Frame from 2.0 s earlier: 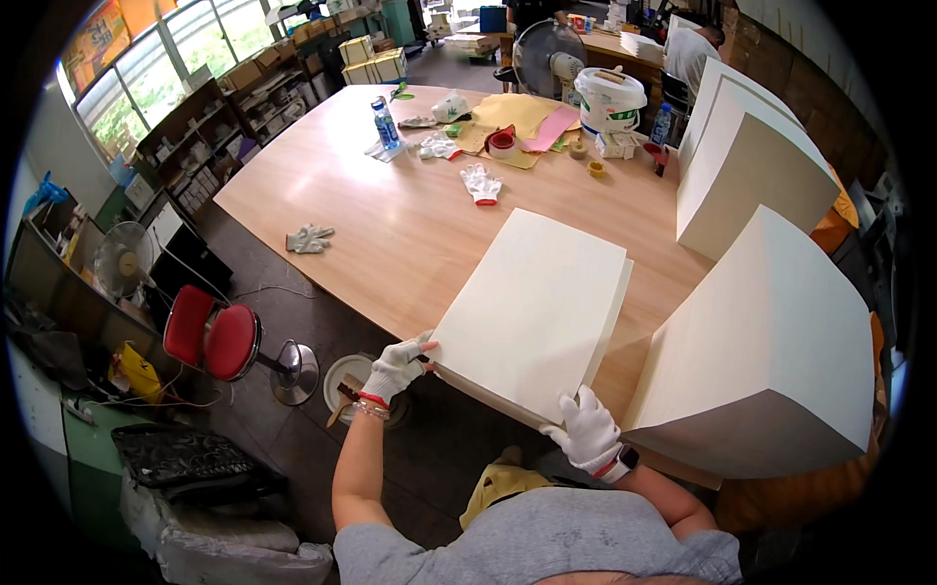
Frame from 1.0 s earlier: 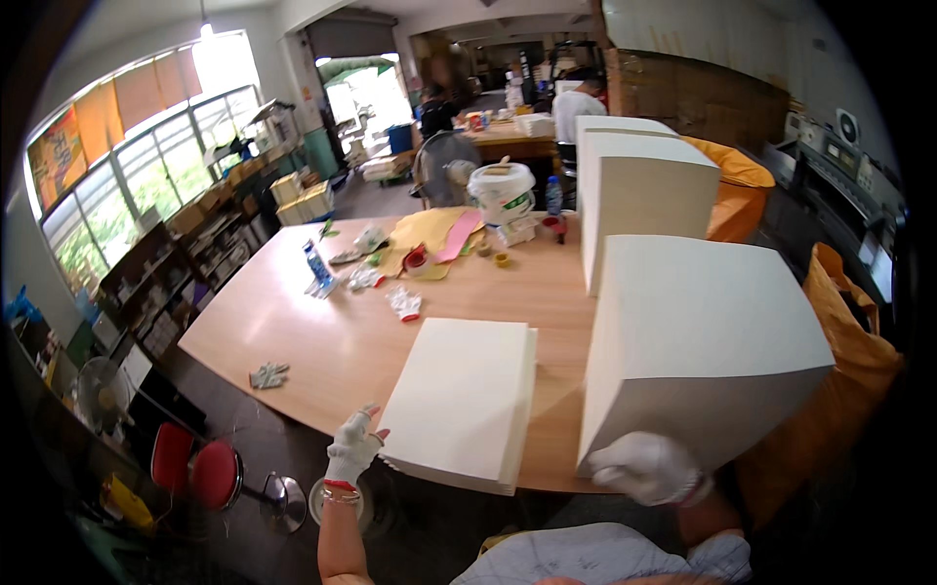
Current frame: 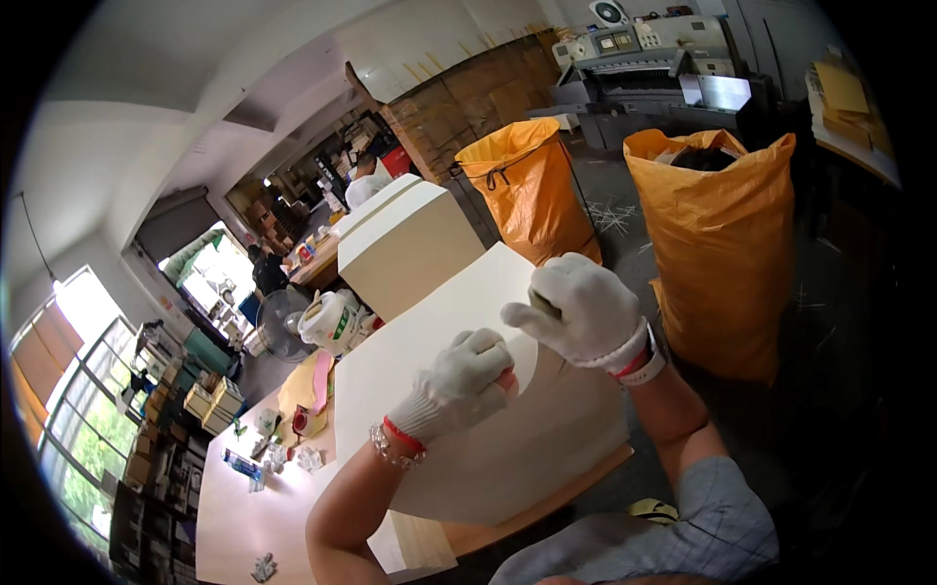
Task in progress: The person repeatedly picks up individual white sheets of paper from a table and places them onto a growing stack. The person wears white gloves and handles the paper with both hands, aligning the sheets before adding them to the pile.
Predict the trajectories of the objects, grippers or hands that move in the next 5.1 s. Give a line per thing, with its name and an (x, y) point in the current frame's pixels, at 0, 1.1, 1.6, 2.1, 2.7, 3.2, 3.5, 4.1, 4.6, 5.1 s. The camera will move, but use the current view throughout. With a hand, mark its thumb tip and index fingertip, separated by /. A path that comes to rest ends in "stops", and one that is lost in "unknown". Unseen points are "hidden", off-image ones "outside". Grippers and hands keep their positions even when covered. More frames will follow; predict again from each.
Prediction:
left hand: (498, 382)/(502, 371) (514, 395)/(506, 359) (512, 397)/(516, 352) (513, 396)/(517, 355) (510, 391)/(514, 348) (514, 388)/(520, 346) (505, 390)/(521, 354) (512, 386)/(512, 361) (518, 393)/(519, 357) (510, 395)/(517, 372)
right hand: (512, 310)/(551, 306) (549, 277)/(567, 304) (549, 281)/(569, 305) stops

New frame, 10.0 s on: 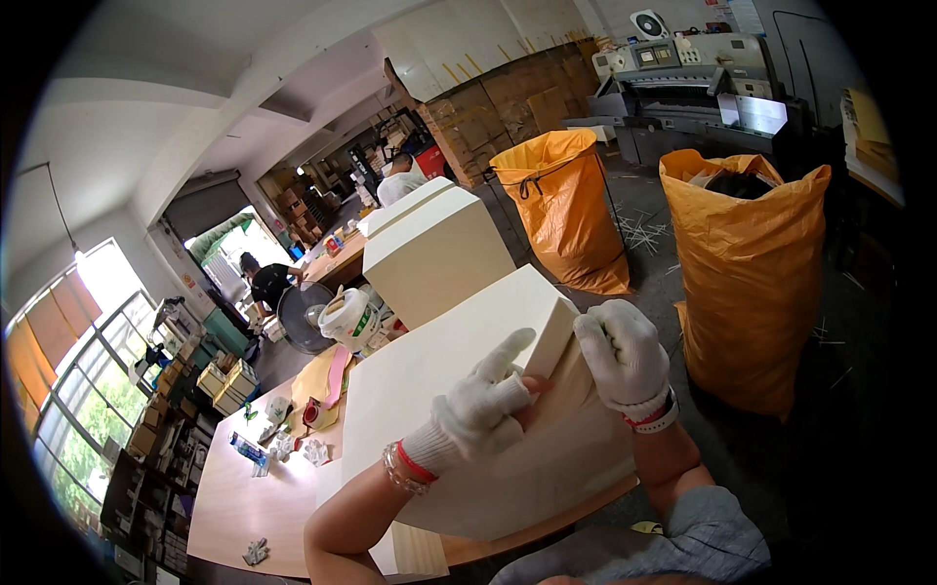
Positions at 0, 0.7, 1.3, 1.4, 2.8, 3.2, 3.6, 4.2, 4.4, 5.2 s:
batch of white paper sheets: (451, 357) (452, 357) (457, 355) (456, 355) (418, 412) (402, 415) (415, 411) (429, 400) (391, 391) (224, 422)
left hand: (515, 410)/(529, 401) (531, 425)/(534, 398) (528, 422)/(533, 394) (527, 423)/(532, 394) (261, 414)/(223, 394) (215, 522)/(200, 530) (409, 430)/(385, 374) (532, 401)/(529, 370) (467, 372)/(472, 338) (193, 403)/(178, 394)
right hand: (582, 321)/(590, 332) (583, 320)/(591, 333) (585, 322)/(592, 331) (585, 322)/(592, 331) (567, 405)/(556, 385) (552, 415)/(546, 395) (554, 409)/(547, 388) (564, 409)/(546, 373) (562, 406)/(549, 374) (382, 504)/(367, 487)

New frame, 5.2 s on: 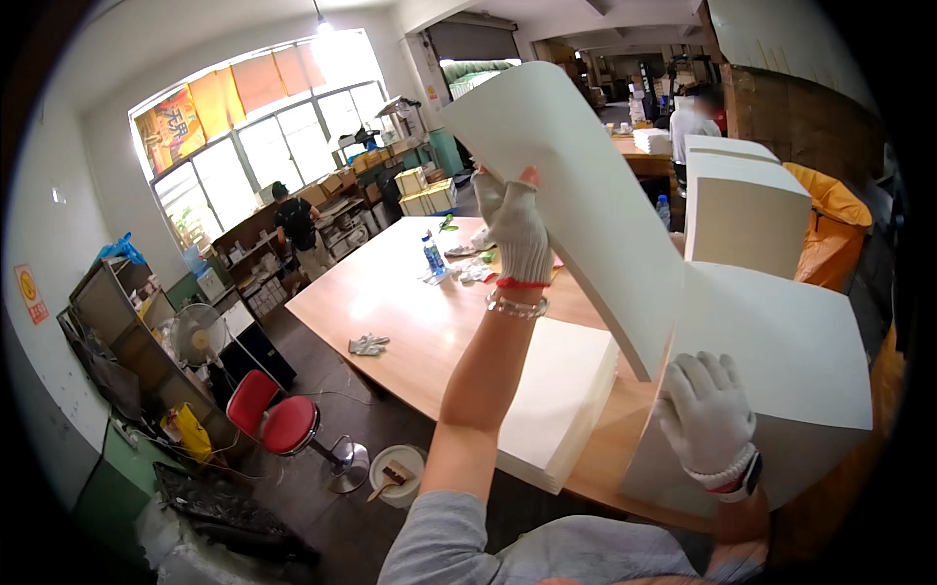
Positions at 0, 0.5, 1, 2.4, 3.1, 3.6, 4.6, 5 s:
batch of white paper sheets: (578, 205) (434, 210) (522, 307) (541, 384) (539, 388) (689, 343) stops
batch of white paper sheets: (769, 339) (769, 339) (769, 339) (769, 339) (769, 339) (769, 339) (793, 309) (796, 313)
left hand: (524, 164)/(501, 145) (468, 240)/(428, 221) (607, 343)/(599, 296) (460, 434)/(461, 419) (459, 411)/(454, 399) (681, 384)/(703, 360) (805, 399)/(811, 389) (801, 422)/(813, 384)
right hand: (671, 400)/(678, 374) (610, 427)/(625, 374) (564, 419)/(562, 400) (549, 480)/(565, 451) (543, 497)/(557, 467) unknown

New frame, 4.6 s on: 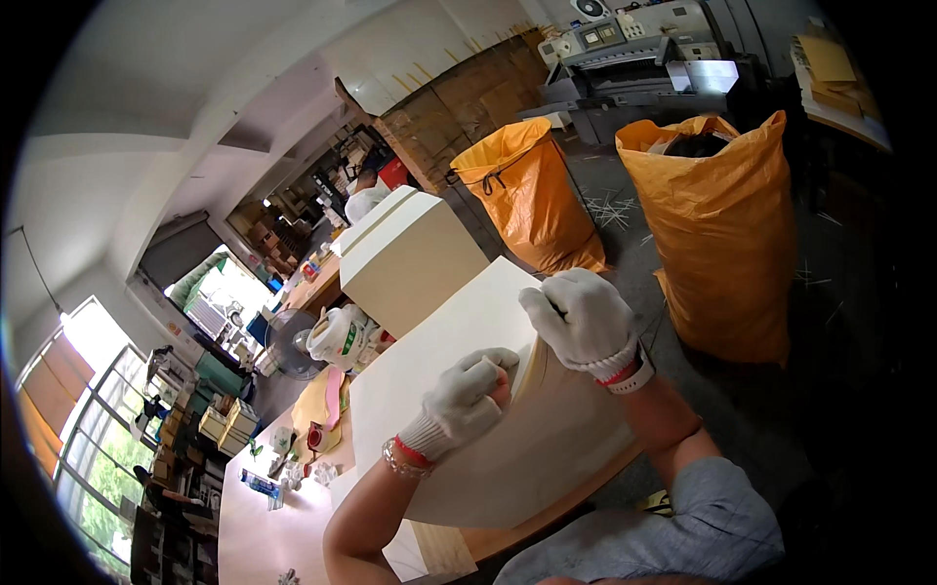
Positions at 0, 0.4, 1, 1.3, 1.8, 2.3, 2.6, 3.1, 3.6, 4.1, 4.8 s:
left hand: (506, 399)/(500, 392) (521, 416)/(490, 393) (515, 411)/(513, 369) (513, 408)/(507, 366) (519, 401)/(519, 355) (522, 404)/(518, 364) (518, 408)/(522, 371) (519, 408)/(525, 370) (517, 405)/(523, 370) stops
right hand: (534, 311)/(532, 299) (547, 303)/(542, 297) (546, 291)/(568, 315) stops

